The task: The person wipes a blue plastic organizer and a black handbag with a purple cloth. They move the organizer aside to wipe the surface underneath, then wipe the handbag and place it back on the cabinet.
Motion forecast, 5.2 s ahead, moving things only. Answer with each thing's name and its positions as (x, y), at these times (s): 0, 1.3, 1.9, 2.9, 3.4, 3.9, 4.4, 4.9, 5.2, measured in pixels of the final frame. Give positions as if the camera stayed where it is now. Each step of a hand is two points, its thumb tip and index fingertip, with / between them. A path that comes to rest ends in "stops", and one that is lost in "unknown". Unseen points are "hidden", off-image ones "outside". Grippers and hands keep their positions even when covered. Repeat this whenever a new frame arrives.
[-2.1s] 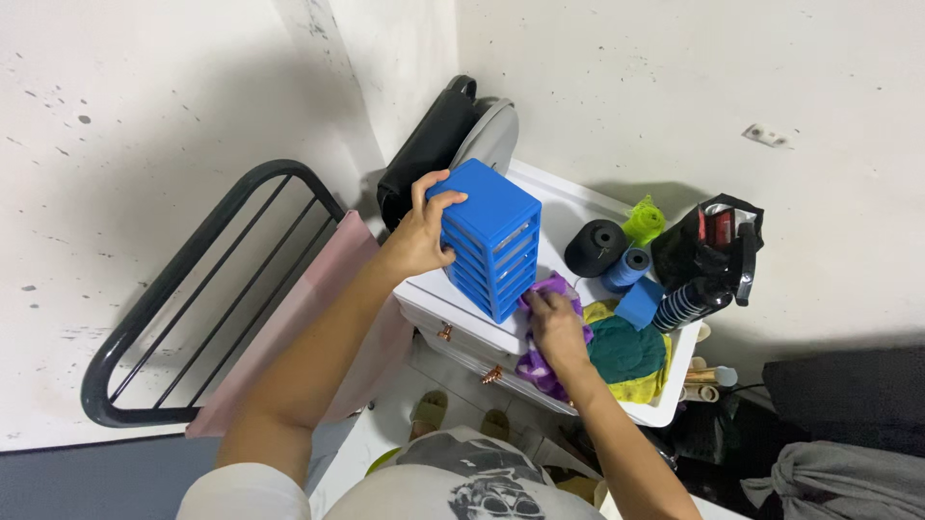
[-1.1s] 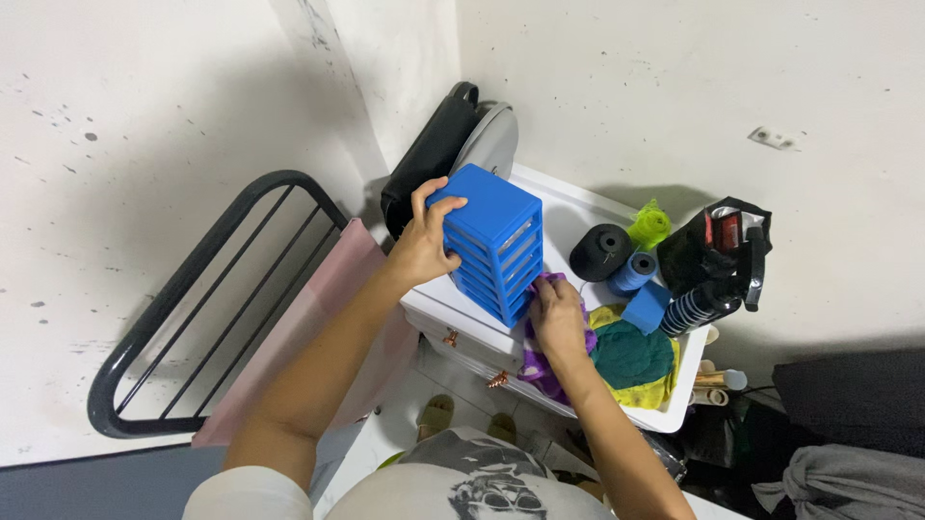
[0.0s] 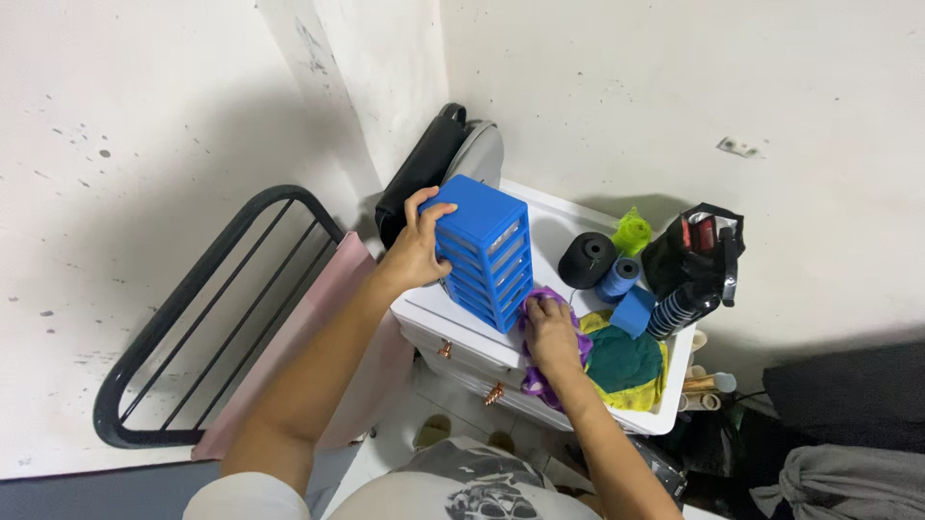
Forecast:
blue plastic drawer organizer: (481, 251) (531, 248) (539, 254) (536, 250) (540, 253) (539, 260) (518, 252) (529, 251) (527, 251)
purple cloth with hearts: (552, 344) (559, 344) (561, 353) (570, 348) (560, 351) (542, 335) (549, 304) (570, 337) (524, 336)
left hand: (446, 262)/(449, 204) (497, 282)/(518, 230) (501, 280)/(530, 243) (493, 285)/(482, 252) (487, 265)/(484, 226) (488, 284)/(481, 231) (507, 321)/(486, 290) (515, 242)/(514, 190) (527, 248)/(529, 207)
right hand: (531, 325)/(529, 302) (536, 330)/(532, 313) (507, 333)/(504, 309) (534, 333)/(515, 298) (505, 321)/(504, 296) (570, 305)/(584, 284) (542, 285)/(554, 271) (609, 312)/(611, 309) (506, 316)/(508, 306)

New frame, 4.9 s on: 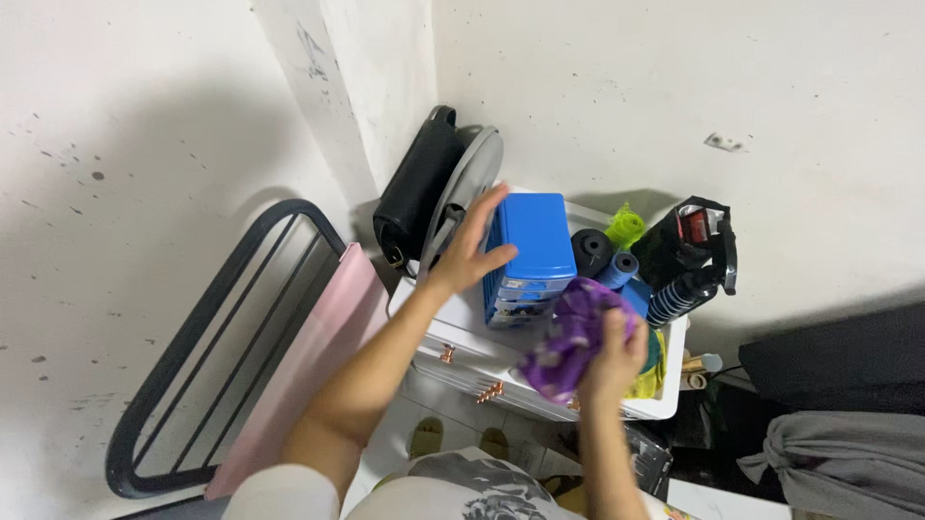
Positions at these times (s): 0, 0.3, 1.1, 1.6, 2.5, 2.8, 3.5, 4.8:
purple cloth with hearts: (571, 339) (523, 342) (522, 352) (523, 356) (537, 334) (515, 338) (524, 340) (508, 344)
left hand: (512, 249)/(507, 196) (524, 254)/(523, 213) (524, 292)/(507, 207) (525, 281)/(504, 216) (516, 289)/(492, 233) (517, 279)/(491, 236) (520, 276)/(495, 235) (515, 270)/(489, 233)
right hand: (608, 312)/(609, 309) (503, 323)/(505, 313) (534, 315)/(540, 312) (544, 324)/(548, 321) (515, 309)/(522, 283) (521, 316)/(516, 289) (553, 314)/(546, 298) (500, 318)/(499, 294)

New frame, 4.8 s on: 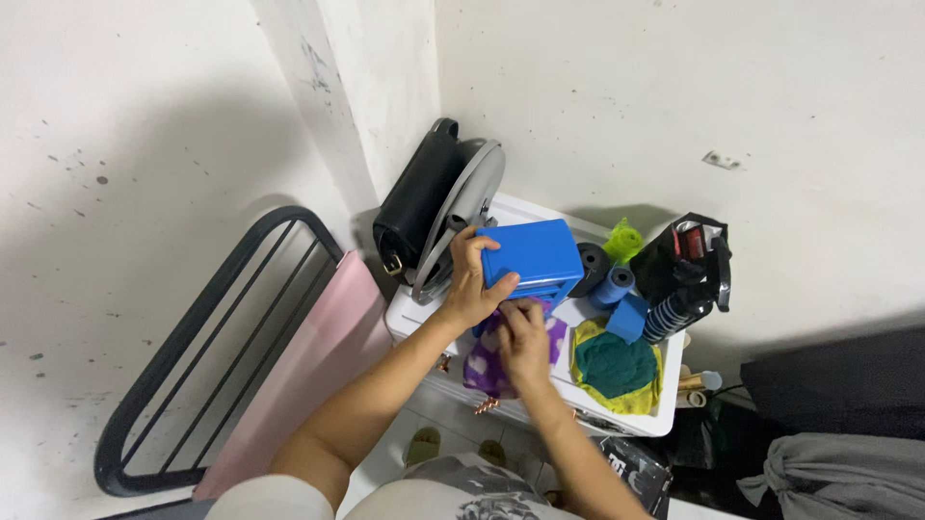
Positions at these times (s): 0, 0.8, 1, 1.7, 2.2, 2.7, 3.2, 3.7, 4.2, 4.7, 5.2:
purple cloth with hearts: (509, 351) (513, 352) (514, 358) (512, 364) (515, 352) (521, 364) (521, 357) (523, 360) (508, 360) (492, 326) (505, 334)
left hand: (517, 278)/(491, 241) (523, 281)/(495, 242) (522, 285)/(497, 243) (517, 296)/(486, 235) (505, 309)/(465, 243) (505, 317)/(471, 247) (508, 312)/(473, 244) (507, 311)/(471, 241) (505, 316)/(468, 241) (485, 282)/(472, 242) (498, 313)/(467, 238)
right hand: (502, 325)/(501, 301) (503, 337)/(495, 325) (541, 328)/(547, 313) (534, 345)/(533, 327) (518, 333)/(518, 307) (550, 339)/(553, 322) (518, 339)/(519, 323) (521, 340)/(517, 326) (493, 350)/(485, 340) (491, 308)/(509, 292) (531, 312)/(530, 303)

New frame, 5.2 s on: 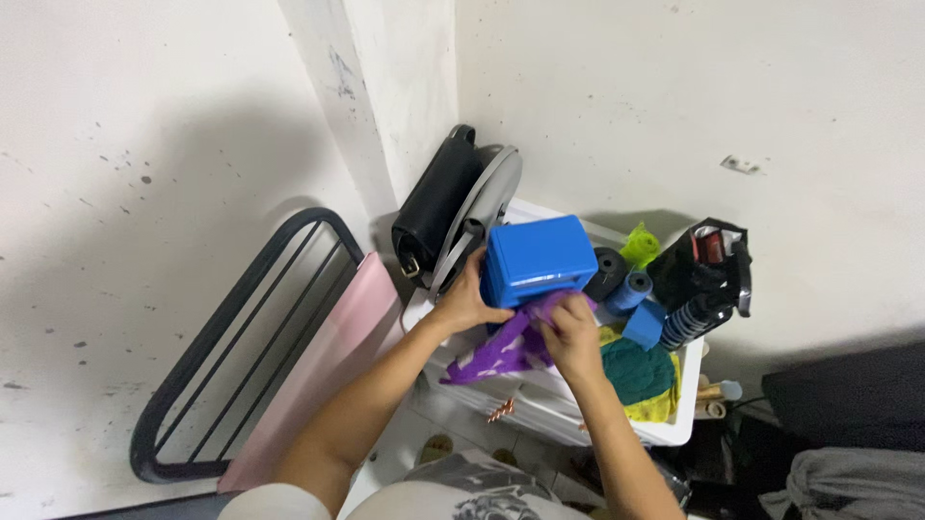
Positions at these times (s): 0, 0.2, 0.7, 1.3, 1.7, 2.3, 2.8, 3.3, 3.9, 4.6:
blue plastic drawer organizer: (538, 266) (533, 267) (533, 272) (536, 271) (533, 275) (534, 279) (535, 279) (533, 279) (513, 283) (485, 288)
purple cloth with hearts: (517, 339) (542, 317) (558, 292) (531, 351) (530, 358) (533, 355) (529, 361) (537, 360) (545, 368) (520, 369)
left hand: (510, 319)/(481, 244) (511, 321)/(479, 241) (508, 324)/(480, 242) (516, 296)/(498, 227) (517, 294)/(500, 230) (518, 295)/(501, 231) (518, 297)/(499, 233) (517, 297)/(498, 233) (507, 302)/(462, 243) (488, 321)/(434, 255)
right hand: (544, 318)/(543, 309) (556, 294)/(565, 273) (565, 251)/(581, 230) (511, 334)/(507, 314) (525, 340)/(522, 322) (556, 338)/(549, 311) (515, 352)/(517, 326) (501, 358)/(502, 338) (530, 375)/(554, 345) (528, 349)/(525, 300)

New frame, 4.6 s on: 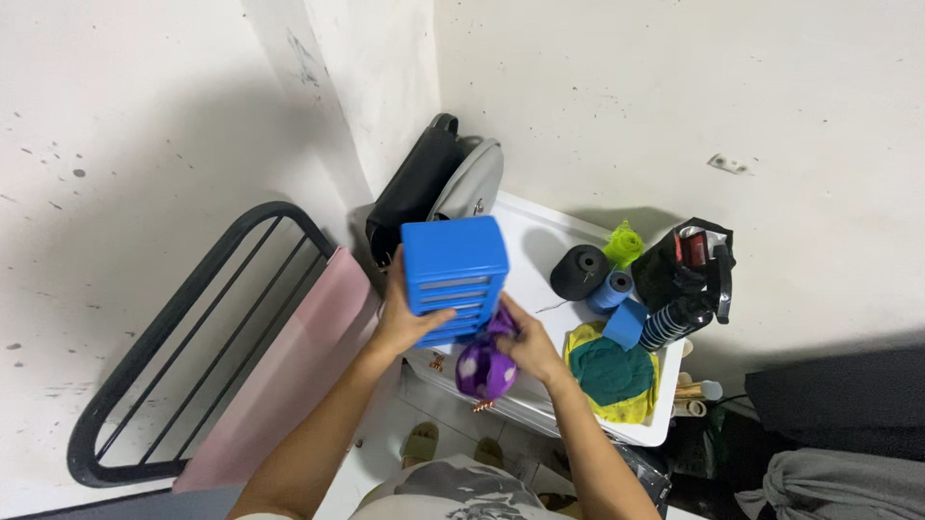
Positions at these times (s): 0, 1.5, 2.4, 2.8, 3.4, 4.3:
blue plastic drawer organizer: (454, 279) (449, 267) (528, 267) (513, 279) (570, 307) (575, 306)
purple cloth with hearts: (487, 361) (557, 376) (581, 393) (593, 388) (593, 388) (618, 396)
gray handbag: (470, 182) (470, 182) (470, 182) (470, 182) (510, 240) (469, 218)
left hand: (455, 312)/(403, 244) (468, 302)/(392, 258) (526, 313)/(468, 254) (512, 336)/(465, 260) (471, 313)/(476, 268) (456, 236)/(453, 205)
right hand: (499, 341)/(499, 291) (547, 386)/(532, 374) (575, 338)/(601, 295) (565, 304)/(502, 218) (634, 295)/(575, 247) (653, 373)/(663, 341)

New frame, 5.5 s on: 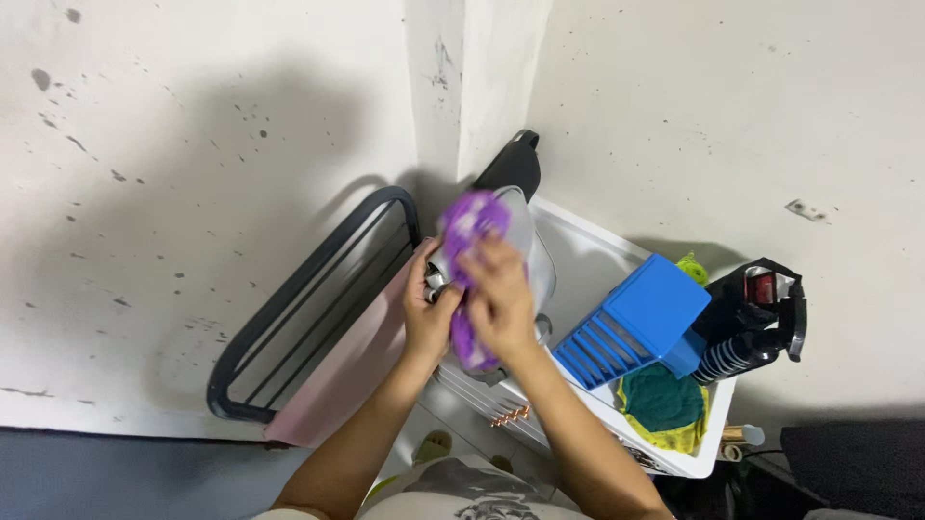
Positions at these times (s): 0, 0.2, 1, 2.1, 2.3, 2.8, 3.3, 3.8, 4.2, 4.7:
purple cloth with hearts: (471, 272) (491, 274) (512, 386) (635, 411) (638, 406) (633, 430) stops
gray handbag: (509, 267) (453, 283) (450, 341) (559, 259) (560, 262) (574, 281) stops
folding chair with black frame and pink seat: (330, 321) (330, 321) (330, 321) (330, 321) (330, 321) (330, 321) (377, 341) (285, 435) outside outside
left hand: (458, 287)/(445, 255) (445, 298)/(427, 256) (411, 332)/(371, 300) (527, 248)/(507, 234) (538, 260)/(497, 244) (406, 354)/(361, 348) (384, 362)/(359, 339) (353, 428)/(333, 420) (342, 460)/(320, 449) outside/(271, 510)
right hand: (487, 289)/(471, 256) (499, 276)/(490, 239) (485, 334)/(480, 314) (632, 386)/(640, 362) (653, 388)/(668, 370) (537, 271)/(545, 248) (493, 198)/(485, 197) (429, 232)/(430, 238) (425, 263)/(431, 266) (405, 328)/(410, 326)

